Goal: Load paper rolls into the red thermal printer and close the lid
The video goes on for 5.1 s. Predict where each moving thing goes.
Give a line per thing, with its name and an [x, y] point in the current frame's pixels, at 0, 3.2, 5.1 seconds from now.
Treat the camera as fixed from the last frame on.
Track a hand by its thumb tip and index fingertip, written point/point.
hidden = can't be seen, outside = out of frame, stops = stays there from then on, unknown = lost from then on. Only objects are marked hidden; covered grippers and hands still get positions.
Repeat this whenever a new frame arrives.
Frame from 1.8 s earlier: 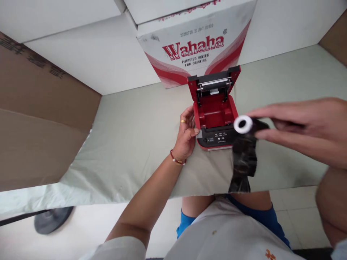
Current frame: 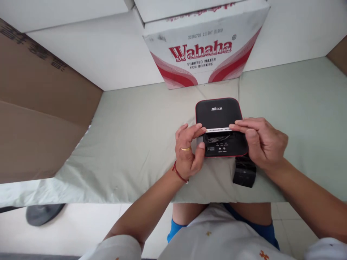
black paper roll with crinkled tail: [219, 138] [219, 126] [276, 163]
left hand: [203, 145]/[201, 126] [213, 220]/[207, 225] [232, 239]/[218, 229]
right hand: [250, 130]/[234, 122] [222, 121]/[218, 122] unknown

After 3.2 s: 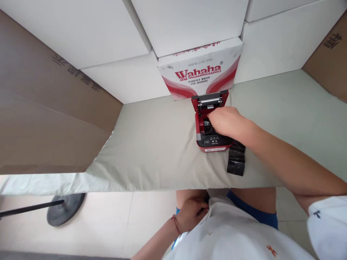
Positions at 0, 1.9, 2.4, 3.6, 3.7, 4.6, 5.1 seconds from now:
black paper roll with smooth tail: [236, 157] hidden [212, 118] [208, 125] stops
black paper roll with crinkled tail: [209, 126] [256, 153] stops
left hand: [212, 209]/[208, 216] [226, 218]/[215, 213] [204, 224]/[203, 221] [182, 122]/[184, 108] [180, 121]/[185, 109] [201, 129]/[191, 111] [200, 135]/[189, 111]

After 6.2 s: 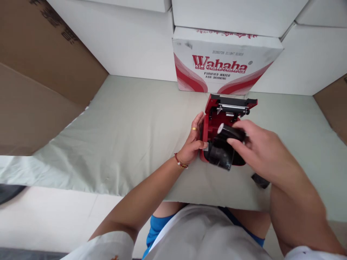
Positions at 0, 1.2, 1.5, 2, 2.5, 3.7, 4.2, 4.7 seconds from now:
black paper roll with smooth tail: [230, 134] [248, 182] stops
black paper roll with crinkled tail: [261, 180] [230, 140] [225, 134] [220, 132] [221, 136] [225, 153] stops
left hand: [207, 146]/[203, 112] [209, 145]/[206, 117] [215, 165]/[220, 142] [227, 165]/[235, 161] [227, 168]/[235, 162] [216, 157]/[223, 147] [209, 145]/[195, 110] [210, 146]/[204, 115]

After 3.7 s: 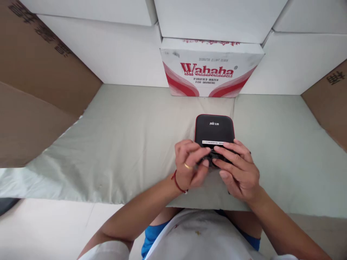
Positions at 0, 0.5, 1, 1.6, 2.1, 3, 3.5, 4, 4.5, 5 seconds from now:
black paper roll with smooth tail: [237, 183] [237, 183] [237, 183] [237, 183] [237, 183] [255, 152] [224, 141] [216, 136] [216, 135] [213, 132]
black paper roll with crinkled tail: [213, 155] [213, 155] [213, 155] [211, 136] [271, 166] [237, 193] stops
left hand: [205, 160]/[211, 150] [200, 148]/[186, 115] [201, 149]/[194, 119] [200, 148]/[197, 121] stops
right hand: [224, 168]/[213, 162] [227, 168]/[216, 166] [218, 144]/[215, 147] [217, 134]/[215, 127] [273, 161]/[272, 154] [262, 159]/[256, 145] [225, 141]/[220, 135] [221, 134]/[218, 129] [218, 134]/[212, 127] [216, 133]/[211, 126]

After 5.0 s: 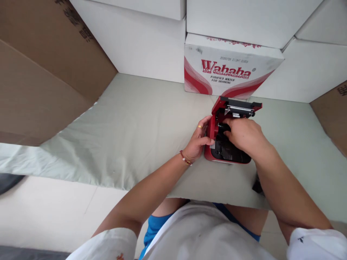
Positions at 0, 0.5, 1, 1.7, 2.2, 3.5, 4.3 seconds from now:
black paper roll with smooth tail: [224, 130] [225, 134] [225, 134] [225, 134] [225, 134] [221, 132] [227, 139]
left hand: [214, 142]/[212, 117] [219, 149]/[221, 131] [226, 168]/[240, 165] [225, 166]/[239, 168] [209, 140]/[207, 122] [212, 143]/[212, 117] [212, 144]/[212, 117]
right hand: [228, 131]/[222, 124] [239, 162]/[230, 152] [259, 109]/[247, 99] [251, 146]/[235, 141] [249, 175]/[235, 160] [228, 133]/[225, 130] [231, 131]/[224, 129]

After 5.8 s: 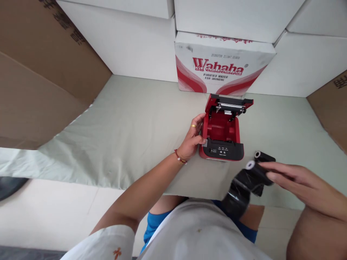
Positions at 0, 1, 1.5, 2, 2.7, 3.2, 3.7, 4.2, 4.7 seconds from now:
black paper roll with crinkled tail: [256, 173] [256, 151] [218, 130] [217, 130] [221, 137] [225, 147] stops
left hand: [206, 140]/[205, 115] [206, 140]/[205, 115] [208, 141]/[211, 129] [216, 151]/[223, 149] [230, 161]/[230, 155] [229, 161]/[230, 149] [234, 161]/[234, 134] [209, 141]/[202, 114] [206, 138]/[198, 109]
right hand: [267, 174]/[259, 169] [251, 149]/[251, 139] [223, 126]/[218, 121] [223, 125]/[217, 119] [253, 118]/[237, 116] [239, 148]/[228, 136] [238, 145]/[227, 136] [238, 158]/[226, 153] [235, 163]/[228, 154]

